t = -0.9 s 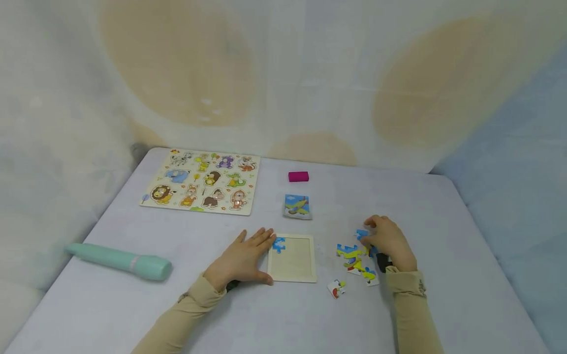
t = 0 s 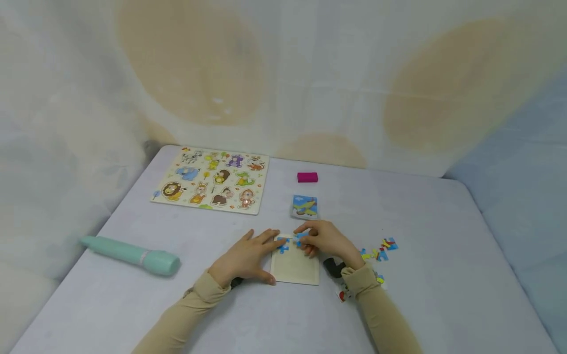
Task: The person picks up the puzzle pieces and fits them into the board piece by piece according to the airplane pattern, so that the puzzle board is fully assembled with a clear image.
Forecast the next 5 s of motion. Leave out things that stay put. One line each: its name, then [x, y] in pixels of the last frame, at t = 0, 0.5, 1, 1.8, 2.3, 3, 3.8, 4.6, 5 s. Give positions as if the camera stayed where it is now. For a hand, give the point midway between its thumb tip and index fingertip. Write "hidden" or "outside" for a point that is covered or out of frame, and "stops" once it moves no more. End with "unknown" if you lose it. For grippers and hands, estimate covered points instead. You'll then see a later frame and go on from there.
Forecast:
red airplane tail puzzle piece: [389, 245] [389, 245] [389, 245] [390, 244] [364, 234] [307, 246] stops
blue and yellow edge puzzle piece: [380, 256] [380, 256] [380, 256] [380, 256] [380, 256] [380, 256] [380, 256] [362, 242] [319, 254]
right hand: [301, 237] [296, 240] [295, 244] [391, 242] [362, 231] [310, 242] [362, 240] [358, 241] [324, 251]

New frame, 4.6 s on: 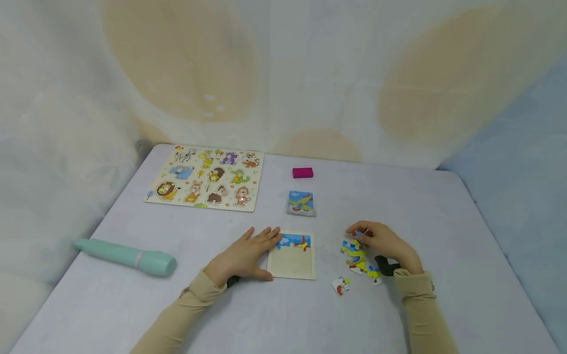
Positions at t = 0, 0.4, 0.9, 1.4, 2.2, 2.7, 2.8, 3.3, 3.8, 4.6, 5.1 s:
blue and yellow edge puzzle piece: [358, 237] [315, 250] [302, 252] stops
yellow airplane fuselage puzzle piece: [358, 253] hidden hidden hidden [359, 249] [353, 242] [349, 238] [293, 256] stops
yellow wing and sky puzzle piece: [349, 247] [349, 247] [349, 247] [349, 247] [349, 247] [349, 247] [349, 247] hidden hidden [344, 259] [314, 243]
right hand: [354, 235] [321, 246] [305, 249] [311, 244] [355, 250] [352, 237] [347, 234] [296, 246] [299, 242] [343, 262] [317, 246]

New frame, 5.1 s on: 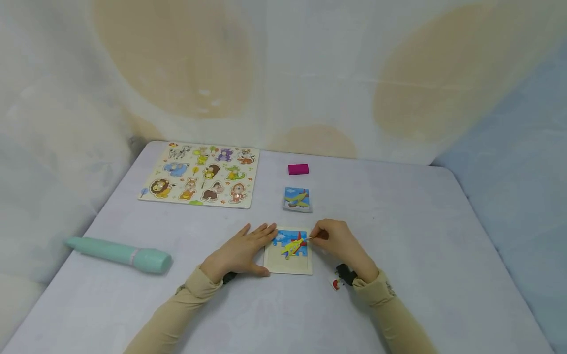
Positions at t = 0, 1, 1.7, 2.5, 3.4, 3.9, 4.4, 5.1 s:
yellow wing and sky puzzle piece: [311, 239] [276, 247] stops
white and red corner puzzle piece: [338, 283] [338, 283] [338, 283] [315, 288] [277, 250] [276, 256] [275, 262] [275, 262]
right hand: [313, 242] [276, 250] [323, 254] [322, 273] [281, 248] [272, 256] [289, 248] [339, 251]

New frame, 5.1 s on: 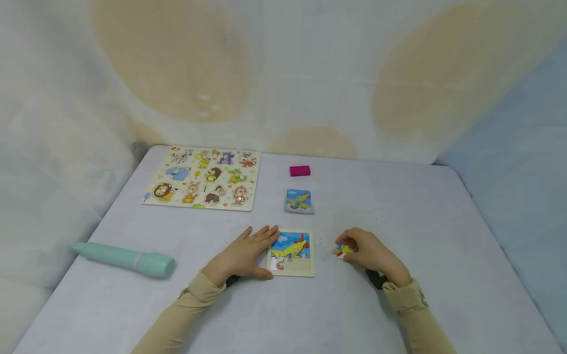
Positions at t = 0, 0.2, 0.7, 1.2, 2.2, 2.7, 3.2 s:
yellow, red and white puzzle piece: [342, 250] [339, 241] [289, 261] stops
yellow wingtip corner puzzle piece: [369, 263] [369, 263] [369, 263] [369, 263] [367, 260] [344, 251] [304, 261]
right hand: [341, 252] [335, 245] [289, 255] [294, 258] [367, 256] [349, 252] [311, 255]

